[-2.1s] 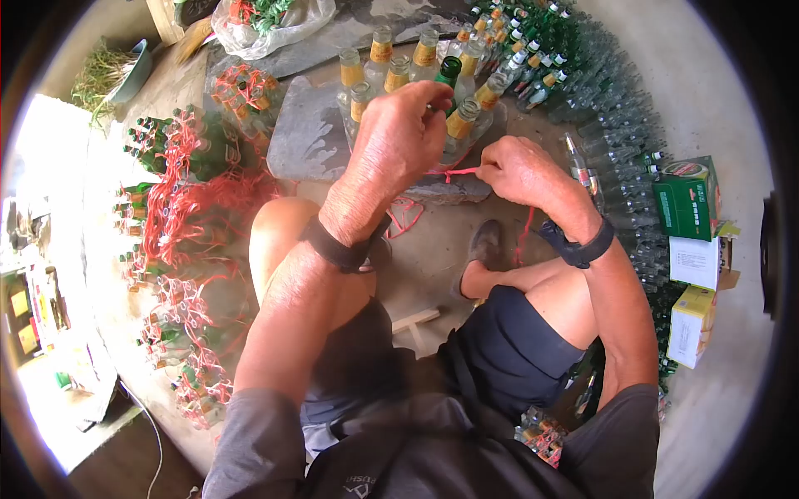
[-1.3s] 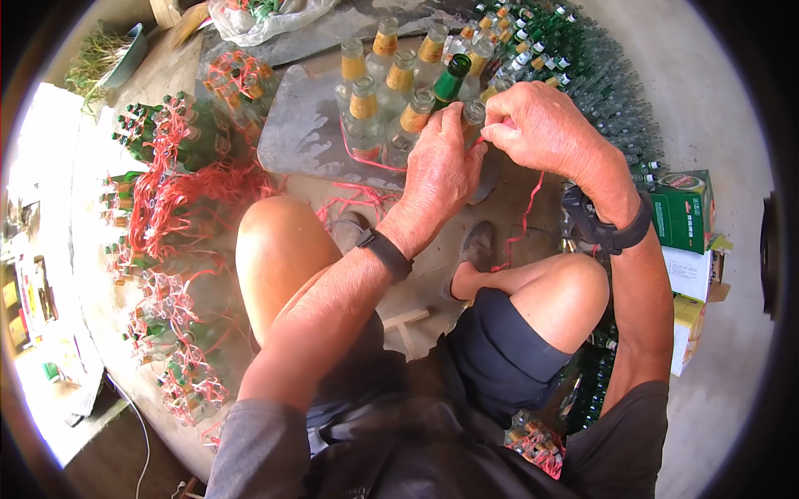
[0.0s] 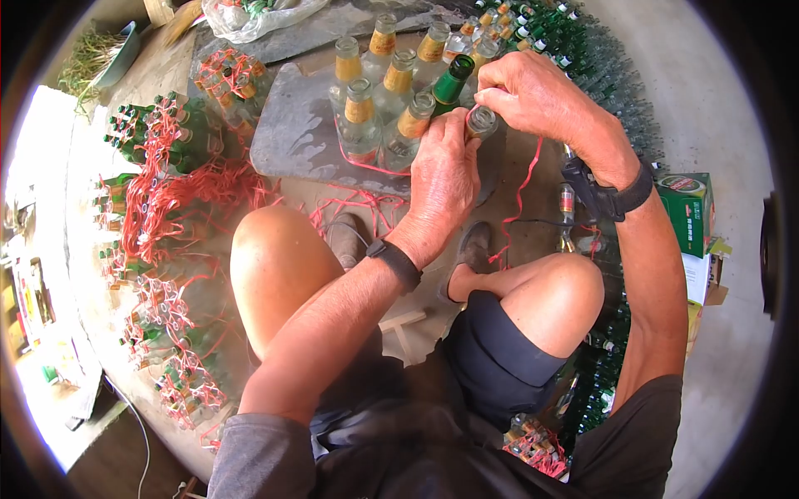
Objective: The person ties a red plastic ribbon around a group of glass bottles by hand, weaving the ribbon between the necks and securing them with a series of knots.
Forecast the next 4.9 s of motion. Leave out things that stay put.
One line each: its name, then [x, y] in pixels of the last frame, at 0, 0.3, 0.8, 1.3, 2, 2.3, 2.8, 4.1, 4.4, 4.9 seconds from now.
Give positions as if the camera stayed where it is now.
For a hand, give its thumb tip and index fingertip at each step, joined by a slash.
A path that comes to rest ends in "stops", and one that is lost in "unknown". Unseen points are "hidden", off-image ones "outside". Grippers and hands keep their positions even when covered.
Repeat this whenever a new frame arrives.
red plastic ribbon: [472, 137] [475, 139] [472, 141] [478, 142] [476, 139] [473, 136] [465, 137] [493, 127] [525, 126] [545, 113]
right hand: [482, 97]/[497, 95] [493, 107]/[504, 109] [498, 122]/[505, 127] [493, 132]/[504, 136] [496, 143]/[499, 139] [488, 146]/[501, 147] [481, 151]/[495, 154] [532, 137]/[535, 143] [591, 145]/[599, 155] [628, 123]/[631, 133]

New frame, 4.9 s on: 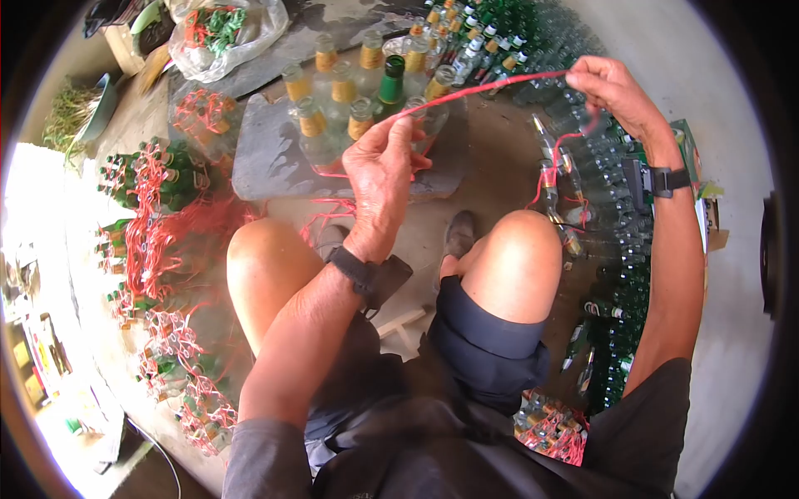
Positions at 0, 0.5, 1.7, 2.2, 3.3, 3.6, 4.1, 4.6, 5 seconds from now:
red plastic ribbon: [481, 89] [429, 57] [308, 125] [309, 121] [319, 129] [318, 128] [318, 129] stops
left hand: [404, 118]/[414, 118] [396, 121]/[412, 125] [340, 126]/[370, 124] stops
right hand: [568, 77]/[576, 86] outside/[488, 7] [273, 67]/[290, 60] [296, 51]/[315, 42] [349, 27]/[383, 20] [359, 21]/[391, 18] [349, 23]/[385, 16] [354, 29]/[394, 20] [379, 39]/[402, 47]

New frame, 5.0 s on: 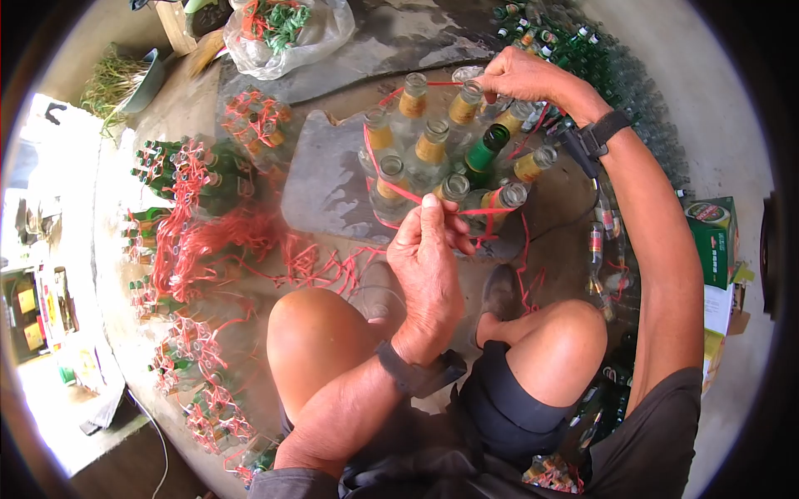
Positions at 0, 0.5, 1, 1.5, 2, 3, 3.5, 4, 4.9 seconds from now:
red plastic ribbon: [399, 191] [402, 193] [403, 193] [466, 204] [472, 198] [466, 195] stops
left hand: [430, 198]/[454, 207] [431, 197]/[453, 206] [432, 195]/[452, 203] [436, 195]/[452, 202] [467, 207]/[472, 206] [506, 212]/[491, 182] [509, 212]/[493, 185] stops
right hand: [471, 86]/[492, 99] [496, 89]/[510, 108] [522, 105]/[521, 120] [534, 129]/[525, 135] [548, 148]/[535, 141] [543, 170]/[549, 174] [543, 170]/[553, 176] [544, 171]/[555, 181] [543, 174]/[552, 189]

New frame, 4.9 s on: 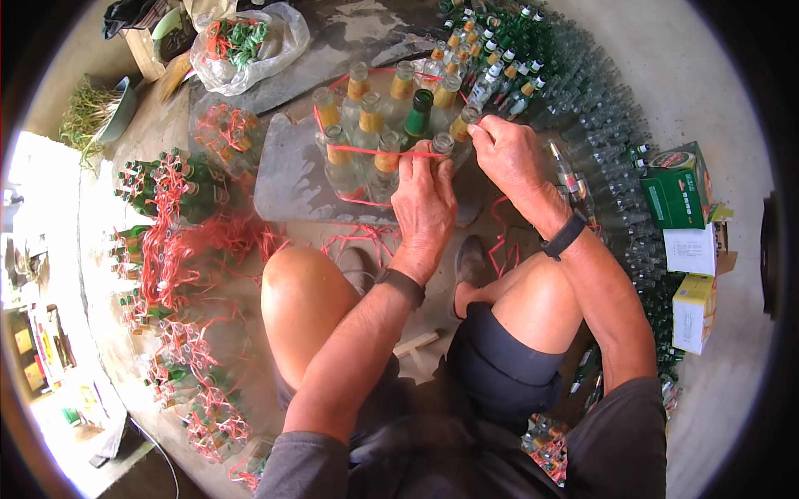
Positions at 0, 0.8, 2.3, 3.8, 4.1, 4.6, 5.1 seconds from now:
right hand: [473, 125]/[485, 138] [468, 160]/[473, 161] [442, 174]/[451, 174] [430, 144]/[440, 138] [430, 136]/[445, 131] [442, 133]/[455, 129] [463, 143]/[468, 142]

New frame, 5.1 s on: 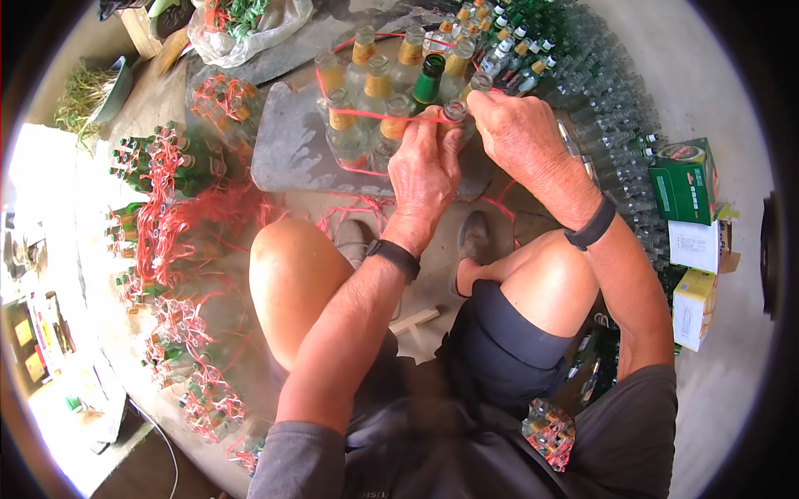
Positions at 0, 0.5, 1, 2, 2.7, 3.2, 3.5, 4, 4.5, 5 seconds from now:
red plastic ribbon: [412, 120] [410, 117] [418, 119] [434, 122] [410, 120] [408, 119] [407, 118] [410, 118] [413, 115] [419, 116]
left hand: [454, 133]/[438, 113] [453, 131]/[437, 107] [448, 138]/[435, 114] [422, 137]/[420, 136] [408, 127]/[398, 131] [406, 124]/[395, 138] [406, 126]/[399, 138] [411, 127]/[408, 134] [413, 123]/[412, 131] [422, 120]/[424, 133]
right hand: [475, 112]/[480, 111] [468, 140]/[476, 139] [456, 155]/[461, 155] [463, 183]/[464, 181] [435, 104]/[432, 112] [430, 114]/[420, 118] [428, 101]/[416, 100] [448, 97]/[439, 96] [455, 85]/[457, 82] [459, 74]/[460, 72]

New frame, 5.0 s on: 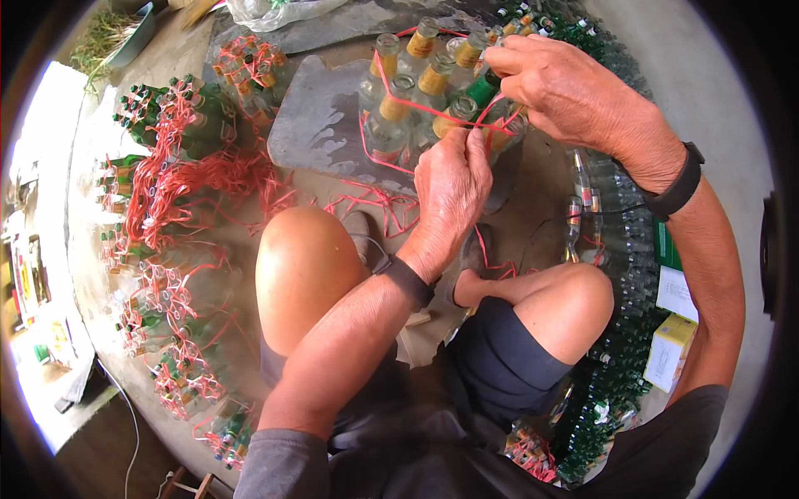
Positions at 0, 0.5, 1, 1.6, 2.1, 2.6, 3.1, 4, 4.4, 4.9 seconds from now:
left hand: [477, 130]/[472, 142] [480, 131]/[476, 144] [480, 131]/[479, 140] [481, 132]/[479, 145] [482, 133]/[481, 146] [481, 133]/[481, 144] [478, 139]/[477, 155] [464, 152]/[459, 172] [450, 160]/[443, 179] [454, 154]/[445, 169]
right hand: [527, 95]/[529, 94] [532, 115]/[541, 102] [520, 86]/[536, 74] [505, 60]/[506, 52] [493, 57]/[492, 49] [496, 62]/[495, 57] [501, 62]/[491, 67] [496, 132]/[491, 65] [498, 120]/[487, 67] [498, 123]/[488, 69]

